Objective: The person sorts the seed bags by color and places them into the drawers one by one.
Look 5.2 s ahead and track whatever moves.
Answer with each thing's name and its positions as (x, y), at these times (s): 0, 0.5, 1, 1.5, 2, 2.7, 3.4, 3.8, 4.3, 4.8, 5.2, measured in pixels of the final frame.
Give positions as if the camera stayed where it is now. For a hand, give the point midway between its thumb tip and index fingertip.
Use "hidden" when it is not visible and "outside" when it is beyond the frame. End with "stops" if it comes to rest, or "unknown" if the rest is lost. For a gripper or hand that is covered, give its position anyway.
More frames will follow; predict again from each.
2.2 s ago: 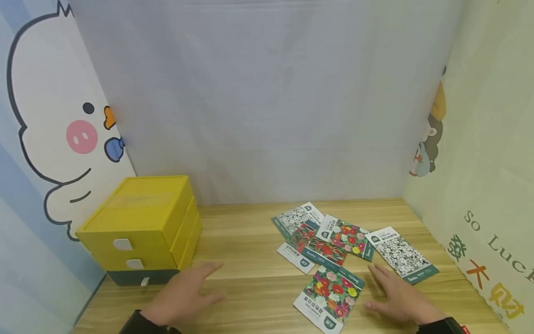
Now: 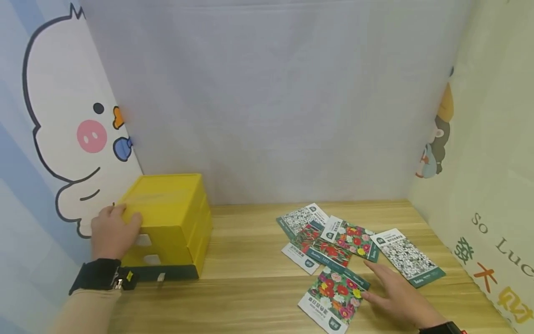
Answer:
yellow drawer cabinet with green base: (164, 224) (178, 220) (197, 216) (212, 213) (224, 210) (237, 207) (245, 204) (246, 204) stops
yellow drawer with white handle: (145, 239) (163, 235) (185, 229) (204, 224) (218, 220) (234, 217) (243, 214) (244, 214) (249, 216) stops
left hand: (134, 207) (150, 204) (174, 197) (193, 194) (207, 192) (223, 190) (234, 177) (240, 185) (243, 186) stops
right hand: (353, 269) (353, 268) (352, 268) (351, 266) (342, 261) (289, 220) (260, 174) (257, 183) (260, 184) stops

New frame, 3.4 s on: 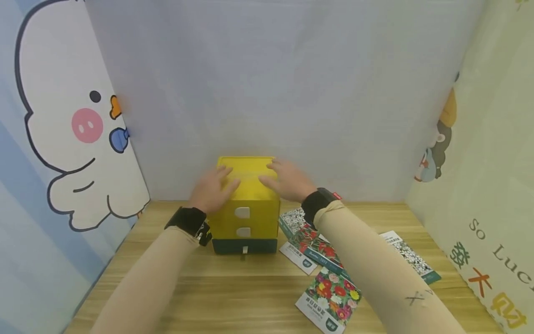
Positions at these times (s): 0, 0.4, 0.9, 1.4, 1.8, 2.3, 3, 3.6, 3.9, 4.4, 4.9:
left hand: (235, 175) (240, 182) (243, 184) stops
right hand: (261, 172) (258, 182) (261, 182) (263, 182) (262, 183) (253, 211) (248, 211) (247, 211) (247, 212) (247, 213) (247, 216)

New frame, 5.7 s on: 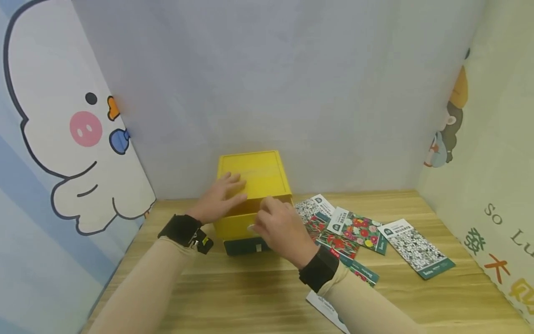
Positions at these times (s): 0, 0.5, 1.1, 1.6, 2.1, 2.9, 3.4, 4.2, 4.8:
yellow drawer with white handle: (253, 219) (253, 222) (254, 226) (255, 230) (256, 233) (257, 241) stops
right hand: (252, 222) (253, 232) (254, 242) (255, 248) (256, 256) (255, 271) (254, 270) (325, 248) (337, 271)

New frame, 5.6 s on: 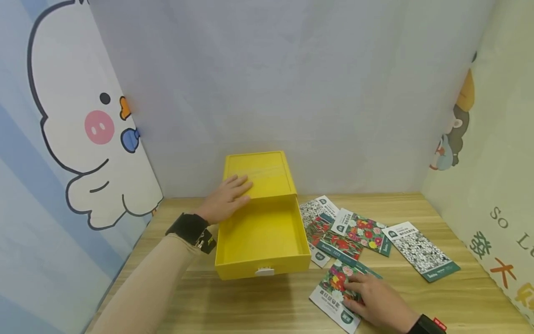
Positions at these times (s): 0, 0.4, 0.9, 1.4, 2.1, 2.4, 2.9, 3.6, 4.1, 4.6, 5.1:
multicolored flower seed packet: (345, 296) (342, 297) (338, 298) (333, 298) (329, 299) (328, 299) (333, 293) stops
right hand: (334, 286) (333, 292) (328, 294) (321, 296) (319, 295) (319, 294) (322, 291) (340, 263) (340, 271) (337, 276) (337, 277)

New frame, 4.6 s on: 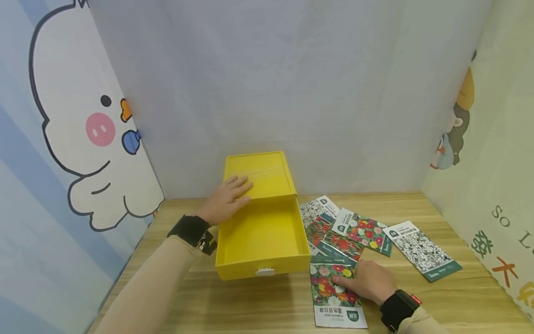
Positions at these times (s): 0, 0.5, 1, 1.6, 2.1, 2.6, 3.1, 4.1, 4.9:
multicolored flower seed packet: (336, 291) (336, 290) (337, 290) (337, 289) (337, 289) (338, 289) (338, 290) (337, 285) (348, 268)
right hand: (338, 276) (338, 277) (336, 275) (334, 275) (333, 276) (333, 273) (336, 275) (340, 268) (348, 247)

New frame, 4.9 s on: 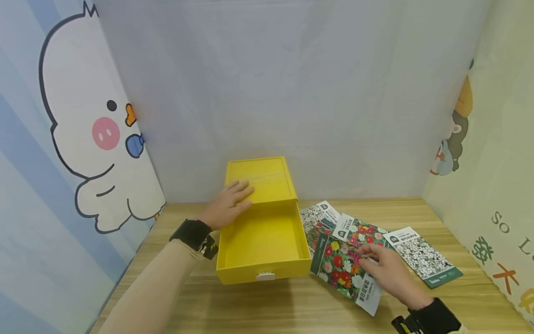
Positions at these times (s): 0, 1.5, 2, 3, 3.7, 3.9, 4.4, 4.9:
multicolored flower seed packet: (348, 272) (364, 237) (354, 229) (333, 223) (313, 230) (308, 233) (301, 236) (300, 234)
right hand: (348, 251) (367, 210) (356, 201) (330, 195) (307, 200) (303, 201) (304, 198) (318, 208)

